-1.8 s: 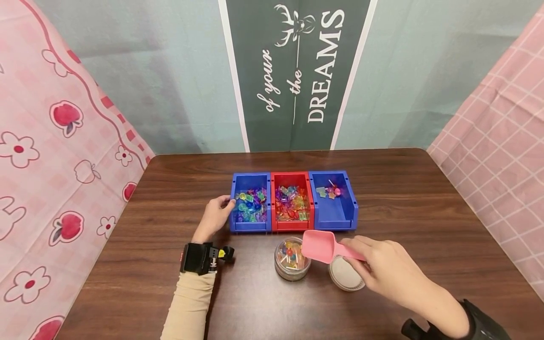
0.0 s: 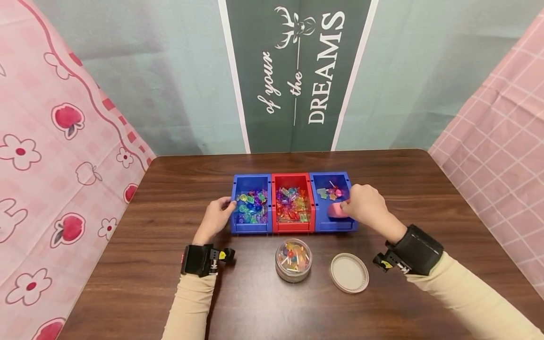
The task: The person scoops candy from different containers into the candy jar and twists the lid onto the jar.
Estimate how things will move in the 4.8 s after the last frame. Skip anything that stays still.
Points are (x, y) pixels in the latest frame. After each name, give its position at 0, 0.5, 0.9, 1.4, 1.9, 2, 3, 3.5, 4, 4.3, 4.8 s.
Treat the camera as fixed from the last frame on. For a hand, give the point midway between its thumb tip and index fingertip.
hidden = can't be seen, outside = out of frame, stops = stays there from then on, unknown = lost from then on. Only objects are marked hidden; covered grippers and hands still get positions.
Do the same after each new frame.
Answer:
pink plastic scoop: (337, 210) (333, 203) (333, 199) (331, 196) (332, 196) (333, 196) (334, 198) (337, 200) (338, 203) (340, 205) (331, 215)
bunch of pink and yellow candies: (333, 194) (333, 194) (334, 192) (334, 191) (334, 191) (334, 191) (330, 192) (332, 194) (331, 195) (331, 196) (318, 207)
right hand: (356, 208) (348, 206) (345, 205) (346, 208) (346, 214) (346, 214) (351, 216) (355, 218) (356, 220) (358, 222) (356, 231)

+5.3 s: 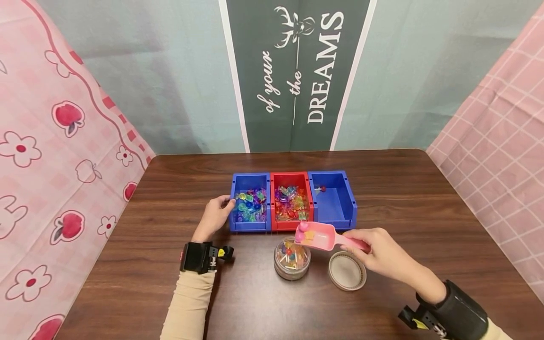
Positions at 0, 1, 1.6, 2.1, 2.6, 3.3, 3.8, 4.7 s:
pink plastic scoop: (321, 237) (315, 248) (310, 241) (311, 245) (319, 237) (343, 206) (338, 205) (328, 202)
bunch of pink and yellow candies: (306, 232) (292, 252) stops
right hand: (349, 249) (338, 253) (332, 247) (337, 252) (346, 244) (366, 215) (357, 215) (341, 214)

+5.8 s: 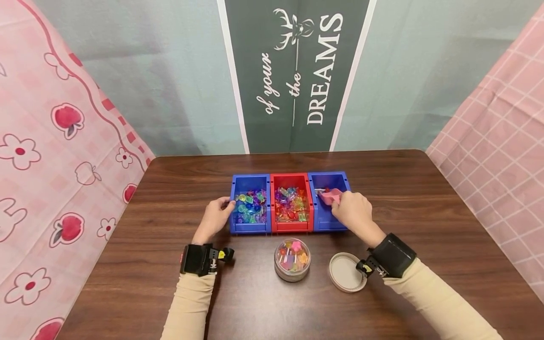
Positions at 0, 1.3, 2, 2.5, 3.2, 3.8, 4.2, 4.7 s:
right hand: (347, 208) (341, 209) (345, 212) (345, 214) (338, 214) (340, 213) (342, 213) (346, 217)

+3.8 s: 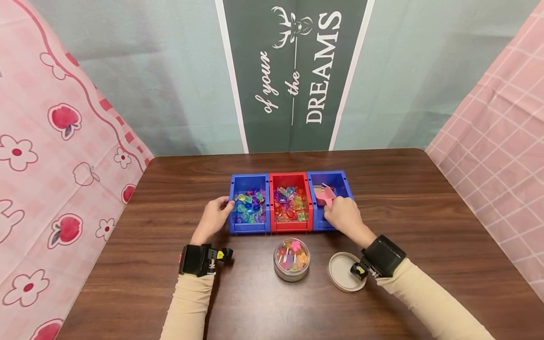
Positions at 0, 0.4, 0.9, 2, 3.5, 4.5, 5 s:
pink plastic scoop: (326, 195) (328, 193) (333, 197) (337, 204) (332, 195) (334, 192) (334, 190)
right hand: (339, 213) (341, 212) (345, 216) (351, 226) (344, 214) (348, 212) (348, 211)

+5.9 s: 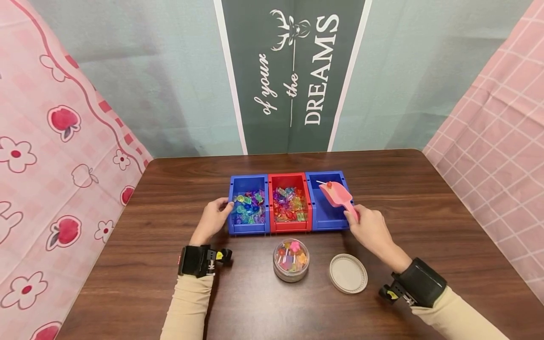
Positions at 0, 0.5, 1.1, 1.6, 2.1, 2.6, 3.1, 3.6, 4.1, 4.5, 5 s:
pink plastic scoop: (339, 196) (342, 201) (341, 210) (335, 226) (326, 247) (316, 254) (312, 253) (320, 246) (319, 249) (330, 235) (340, 214)
red lollipop and green candy bunch: (328, 185) (328, 190) (325, 201) (317, 218) (307, 242) (298, 257) (295, 257) (292, 262) stops
right hand: (356, 215) (360, 220) (364, 232) (361, 247) (353, 264) (343, 267) (334, 256) (342, 249) (347, 254) (356, 245) (363, 222)

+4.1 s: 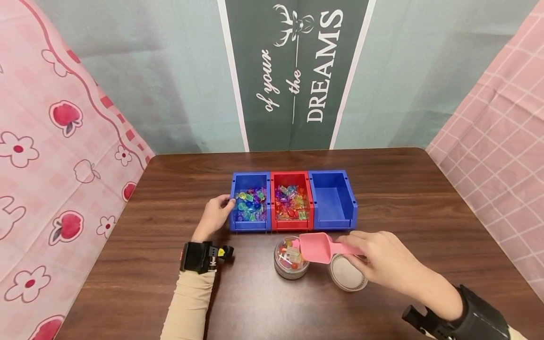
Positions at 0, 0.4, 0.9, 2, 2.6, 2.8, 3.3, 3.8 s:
pink plastic scoop: (320, 247) (331, 233) (342, 212) (335, 210) stops
left hand: (237, 200) (237, 199) (237, 200) (235, 197) (244, 195) (262, 209) (288, 244) (296, 256)
right hand: (349, 253) (357, 244) (365, 221) (358, 234) (361, 241) (373, 248) (366, 275) (353, 277)

